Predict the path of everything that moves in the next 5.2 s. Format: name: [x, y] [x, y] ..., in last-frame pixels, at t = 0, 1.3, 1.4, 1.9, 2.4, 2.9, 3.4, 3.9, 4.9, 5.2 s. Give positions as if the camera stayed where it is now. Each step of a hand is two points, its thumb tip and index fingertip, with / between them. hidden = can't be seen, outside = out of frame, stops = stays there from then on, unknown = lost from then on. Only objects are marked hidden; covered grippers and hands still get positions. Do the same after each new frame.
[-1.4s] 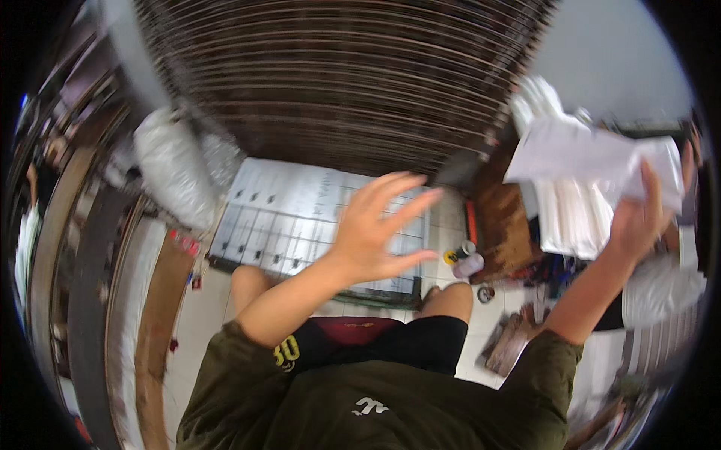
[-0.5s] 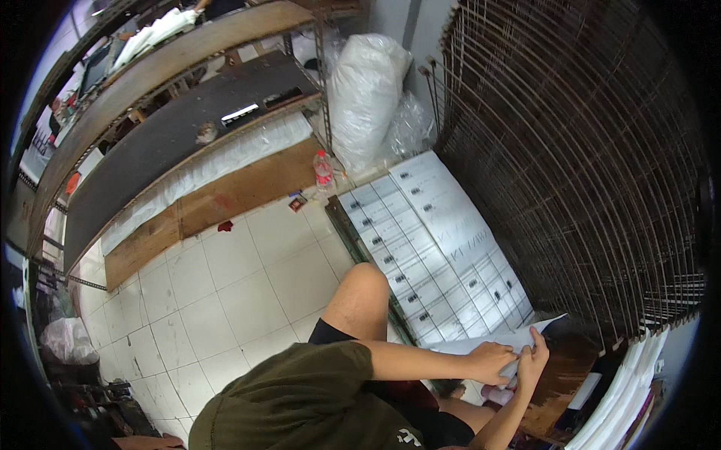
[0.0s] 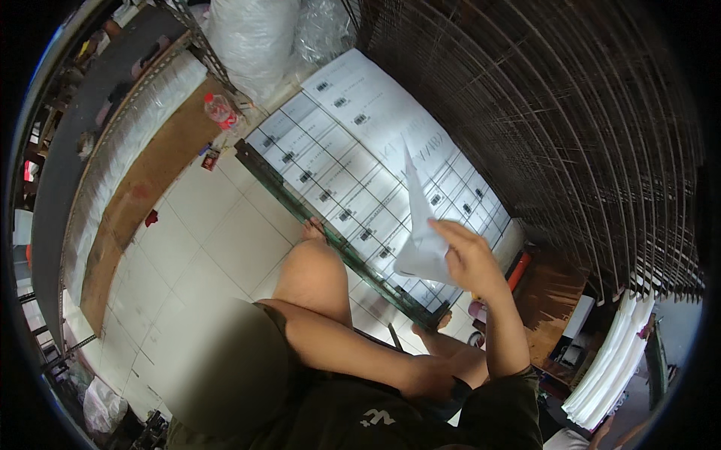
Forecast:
white printed plastic bag: [421, 225] [417, 151] [418, 151] [419, 152] [400, 129] stops
white printed plastic bag: hidden hidden hidden hidden hidden hidden [620, 396] hidden [480, 317] [448, 239]
left hand: [423, 403]/[434, 395] [419, 371]/[417, 361] [420, 364]/[417, 356] [422, 370]/[420, 363] [420, 355]/[420, 342] [414, 332]/[413, 304] [410, 323]/[416, 298] unknown
right hand: [459, 250]/[438, 221] [445, 199]/[457, 185] [444, 199]/[457, 185] [446, 201]/[461, 190] [433, 289]/[447, 268] [566, 397]/[581, 402] [618, 404]/[620, 402] unknown

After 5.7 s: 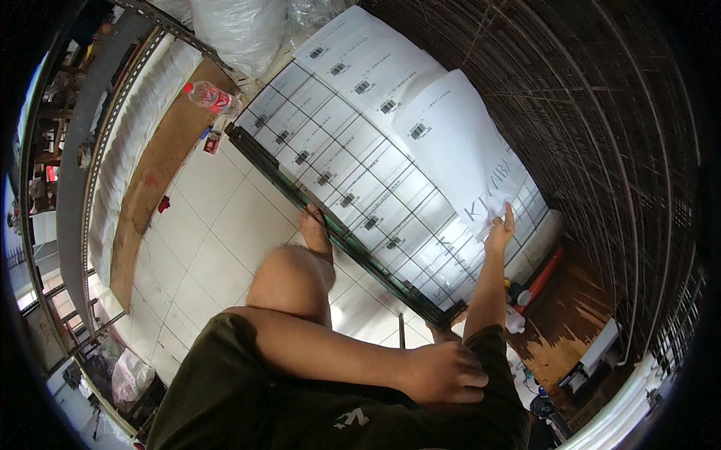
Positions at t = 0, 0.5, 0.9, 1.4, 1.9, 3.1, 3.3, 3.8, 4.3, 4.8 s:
white printed plastic bag: hidden hidden hidden hidden hidden outside hidden hidden [484, 414] [403, 302]
left hand: [459, 407]/[472, 392] [461, 393]/[470, 380] [460, 394]/[470, 379] [458, 395]/[475, 377] [460, 401]/[469, 382] [431, 378]/[417, 373] [471, 448]/[488, 446] unknown
right hand: [494, 220]/[507, 201] [495, 211]/[505, 196] [490, 206]/[501, 191] [490, 202]/[500, 186] [461, 229]/[475, 216] unknown

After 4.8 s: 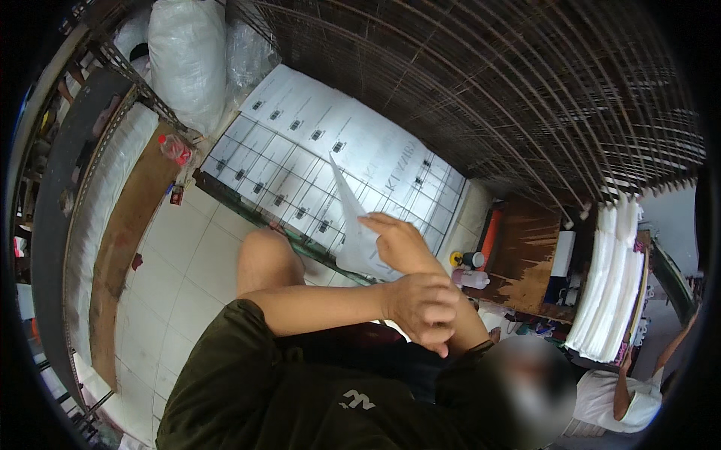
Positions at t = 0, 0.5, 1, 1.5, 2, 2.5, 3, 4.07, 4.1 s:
white printed plastic bag: [358, 231] [403, 188] [405, 188] [405, 186] [397, 179] [394, 174] [392, 175] [398, 162] [398, 162]
left hand: [444, 350]/[448, 327] [441, 301]/[447, 295] [442, 279]/[445, 273] [441, 279]/[436, 275] [442, 281]/[439, 272] [438, 286]/[438, 274] [439, 285]/[437, 273] [426, 301]/[423, 288] [427, 305]/[423, 291]
right hand: [387, 240]/[364, 219] [449, 222]/[454, 209] [438, 222]/[444, 212] [438, 220]/[445, 210] [433, 206]/[440, 195] [431, 208]/[436, 196] [430, 205]/[436, 194] [607, 342]/[626, 340] [603, 342]/[621, 338]

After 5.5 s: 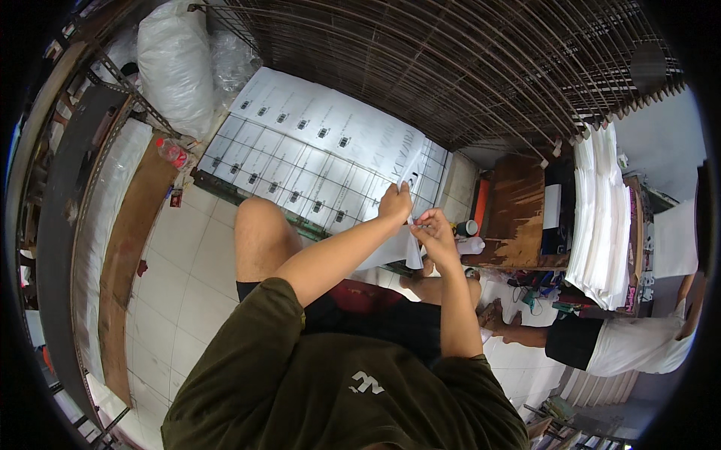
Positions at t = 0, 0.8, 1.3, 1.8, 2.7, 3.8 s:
white printed plastic bag: [401, 231] [364, 171] [397, 161] [399, 158] [403, 161] [400, 151]
left hand: [402, 182]/[402, 193] [429, 279]/[424, 254] [430, 253]/[423, 236] [430, 247]/[423, 227] [425, 247]/[421, 230] [419, 247]/[413, 228]
right hand: [411, 230]/[420, 217] [393, 198]/[368, 186] [439, 206]/[442, 192] [430, 192]/[434, 181] [431, 196]/[435, 186] [392, 273]/[394, 263]

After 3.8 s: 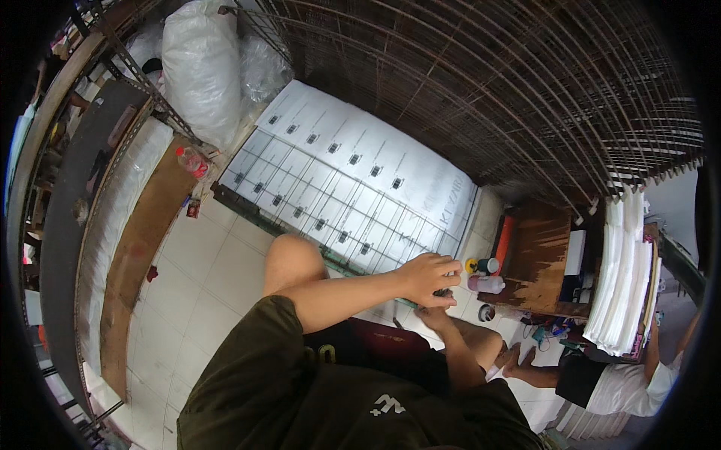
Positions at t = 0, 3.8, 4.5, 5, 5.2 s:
right hand: [414, 312]/[416, 302] [448, 374]/[465, 362] [456, 374]/[470, 363] [630, 351]/[645, 365] [635, 342]/[654, 336]

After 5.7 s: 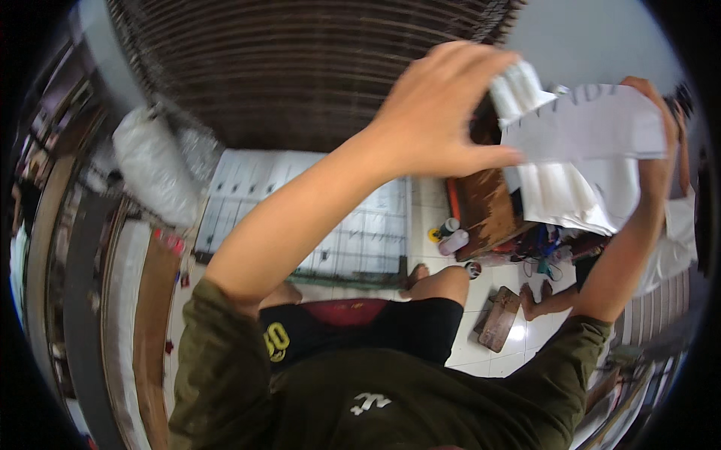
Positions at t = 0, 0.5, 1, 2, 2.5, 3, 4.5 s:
white printed plastic bag: [586, 133] [311, 212] [208, 210] [193, 204] [212, 222] [217, 224] [252, 210]
left hand: [514, 154]/[521, 67] [343, 124]/[344, 146] [298, 242]/[281, 240] [354, 315]/[363, 301] [348, 323]/[360, 310] [345, 327]/[361, 313] [348, 283]/[338, 269]
right hand: [626, 106]/[621, 92] [406, 111]/[409, 76] [266, 174]/[243, 179] [241, 208]/[243, 192] [262, 233]/[263, 218] [271, 237]/[271, 223] [480, 224]/[494, 209]

